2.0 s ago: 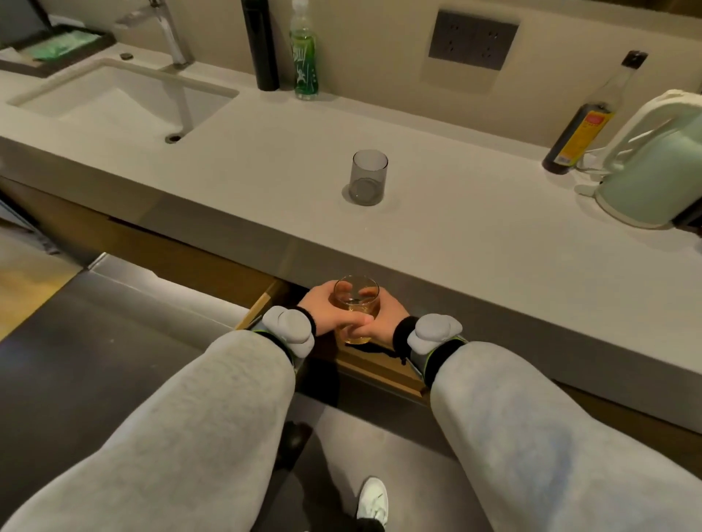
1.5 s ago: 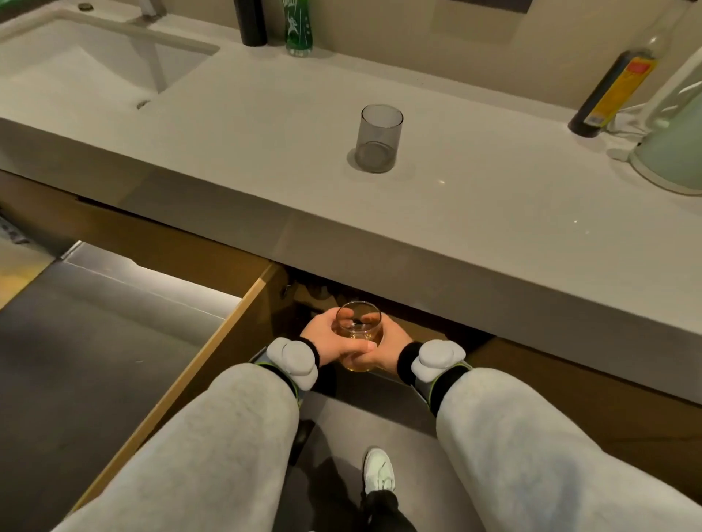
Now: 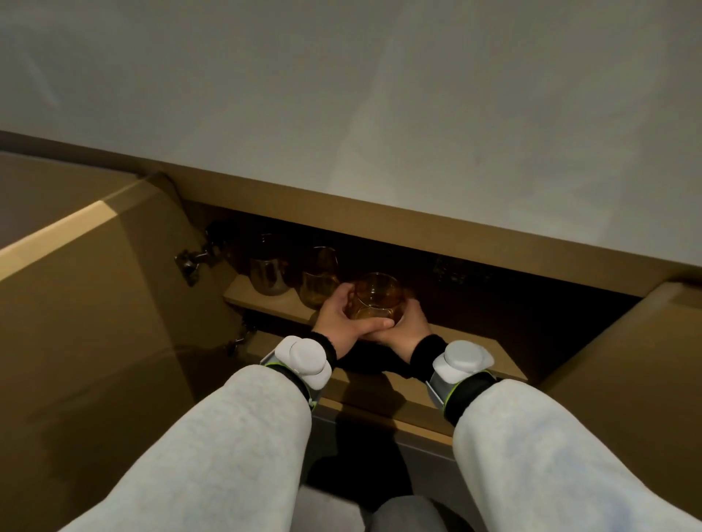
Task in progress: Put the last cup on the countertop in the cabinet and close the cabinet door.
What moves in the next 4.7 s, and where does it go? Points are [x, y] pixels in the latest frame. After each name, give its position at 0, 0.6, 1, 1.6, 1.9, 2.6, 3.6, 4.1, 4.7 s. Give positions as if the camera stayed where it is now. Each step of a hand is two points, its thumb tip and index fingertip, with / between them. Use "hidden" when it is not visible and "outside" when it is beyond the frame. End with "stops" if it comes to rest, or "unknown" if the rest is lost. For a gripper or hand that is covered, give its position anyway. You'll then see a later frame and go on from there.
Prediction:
amber glass cup: [375, 301] [375, 296] [372, 290] stops
left hand: [391, 325]/[368, 291] [388, 319]/[368, 290] [372, 321]/[342, 289] [357, 329]/[345, 309] [341, 311]/[338, 297] [224, 249]/[238, 249] unknown
right hand: [353, 336]/[382, 297] [354, 326]/[373, 297] [353, 313]/[384, 278] [357, 311]/[393, 279] [369, 286]/[395, 273] [264, 235]/[250, 236] unknown

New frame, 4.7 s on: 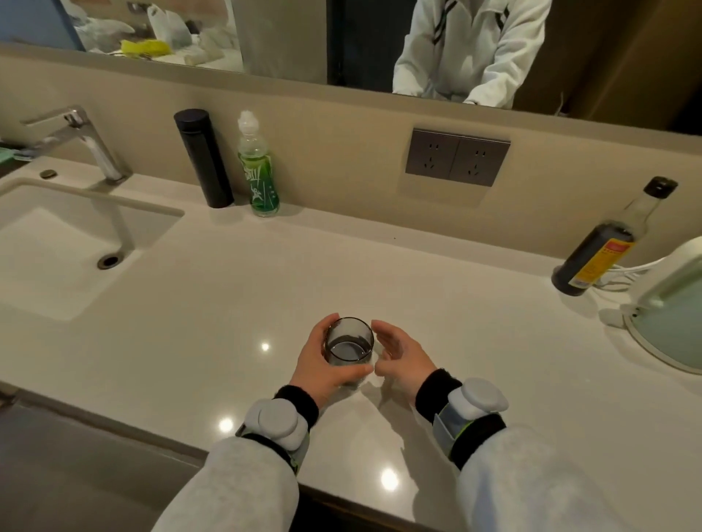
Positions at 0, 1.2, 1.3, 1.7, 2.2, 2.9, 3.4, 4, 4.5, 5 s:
smoky gray glass cup: [349, 347] [464, 422] [483, 453] outside outside outside [390, 511] [410, 484] [406, 478] [409, 484]
left hand: [373, 373]/[344, 318] [493, 467]/[474, 394] [518, 506]/[494, 423] outside outside outside outside/[396, 505] [414, 523]/[393, 476] [408, 512]/[390, 472] [394, 513]/[387, 483]
right hand: [377, 373]/[371, 327] [442, 468]/[467, 402] [460, 502]/[490, 432] outside outside outside outside/[398, 510] [397, 507]/[411, 481] [391, 499]/[409, 471] [400, 510]/[422, 471]

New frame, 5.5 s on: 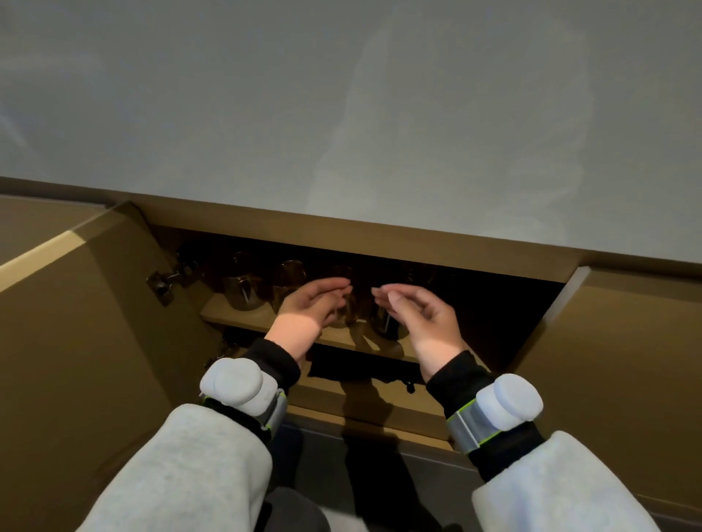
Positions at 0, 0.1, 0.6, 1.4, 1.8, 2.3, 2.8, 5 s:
brown wooden cabinet door: [93, 367] [93, 367] [93, 367] [93, 367] outside outside [83, 435] [374, 355]
left hand: [338, 295]/[348, 281] [321, 285]/[334, 274] [233, 251]/[256, 249] outside/[12, 189] outside outside outside [393, 296]/[398, 288]
right hand: [391, 297]/[380, 291] [368, 291]/[357, 284] [254, 255]/[242, 253] [31, 191]/[25, 199] outside outside outside [501, 326]/[497, 332]

